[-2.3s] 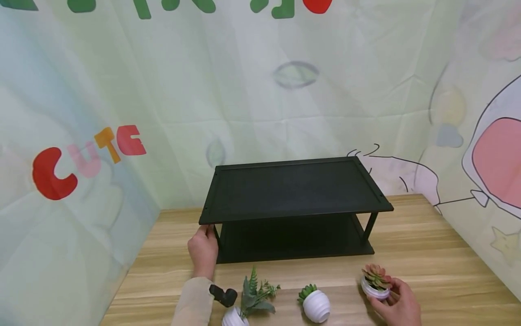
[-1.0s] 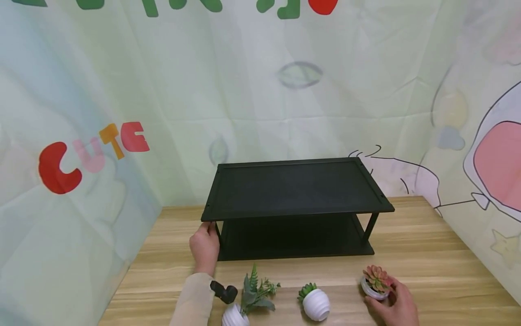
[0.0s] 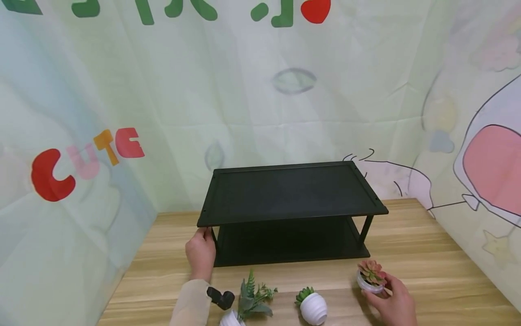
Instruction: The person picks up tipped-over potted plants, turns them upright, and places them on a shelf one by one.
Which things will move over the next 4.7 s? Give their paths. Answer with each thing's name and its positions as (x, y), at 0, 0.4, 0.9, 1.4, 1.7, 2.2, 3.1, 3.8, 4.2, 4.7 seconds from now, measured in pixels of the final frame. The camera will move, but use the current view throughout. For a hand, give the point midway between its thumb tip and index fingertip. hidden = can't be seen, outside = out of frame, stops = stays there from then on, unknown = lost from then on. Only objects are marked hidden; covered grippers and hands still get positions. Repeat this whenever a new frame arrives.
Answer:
red-green succulent in white pot: (371, 277) (372, 268) (369, 254) (370, 243) (372, 235) (371, 227) (369, 210) (366, 200) (362, 194) (358, 191)
right hand: (361, 282) (363, 272) (359, 260) (360, 248) (361, 241) (361, 234) (358, 218) (357, 206) (353, 200) (348, 197)

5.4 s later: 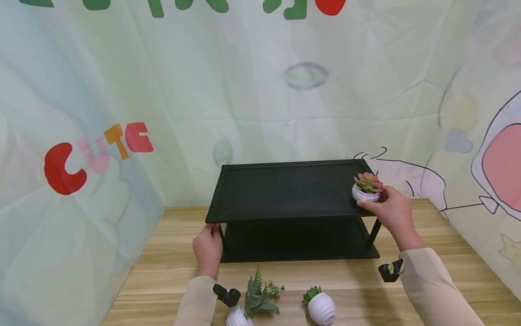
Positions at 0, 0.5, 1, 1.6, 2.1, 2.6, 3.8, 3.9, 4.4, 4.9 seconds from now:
right hand: (356, 196) (355, 196) (355, 195) (359, 198) (356, 207) (345, 228) (314, 282) (313, 286) (310, 297) (306, 303)

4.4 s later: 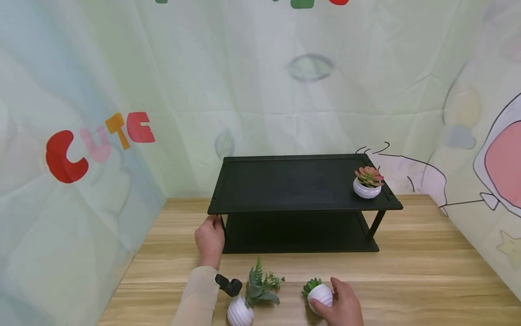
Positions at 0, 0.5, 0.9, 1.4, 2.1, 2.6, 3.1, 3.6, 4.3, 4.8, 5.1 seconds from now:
right hand: (310, 288) (306, 294) (305, 296) (310, 291) (311, 299) stops

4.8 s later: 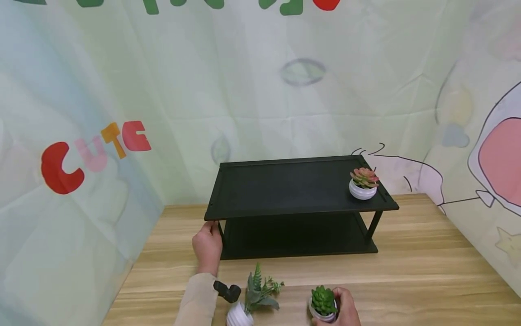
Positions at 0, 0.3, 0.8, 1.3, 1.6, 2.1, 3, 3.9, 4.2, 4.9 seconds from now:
green succulent in white pot: (323, 304) (324, 304) (323, 305) (322, 295) (323, 280) (321, 256) (319, 229) (320, 203) (317, 197) (313, 189)
right hand: (311, 303) (310, 302) (311, 304) (309, 293) (311, 279) (310, 259) (310, 233) (310, 207) (307, 200) (303, 190)

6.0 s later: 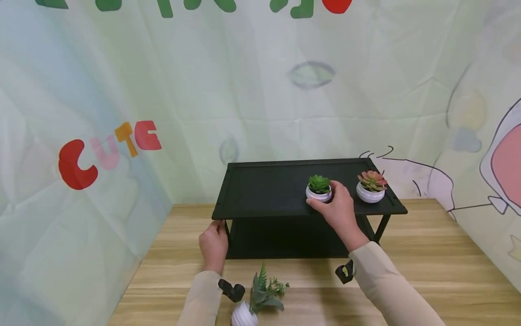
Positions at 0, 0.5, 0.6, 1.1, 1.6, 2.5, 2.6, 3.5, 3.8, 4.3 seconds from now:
leafy fern plant in white pot: (256, 302) (256, 302) (256, 302) (256, 302) (256, 302) (258, 303) (258, 303) (259, 302) (261, 292) (265, 296)
left hand: (215, 221) (211, 222) (211, 222) (218, 236) (226, 265) (241, 302) (242, 303) (244, 310) (249, 303) (255, 307)
right hand: (309, 191) (331, 200) (337, 203) (372, 221) (375, 217) (374, 215) stops

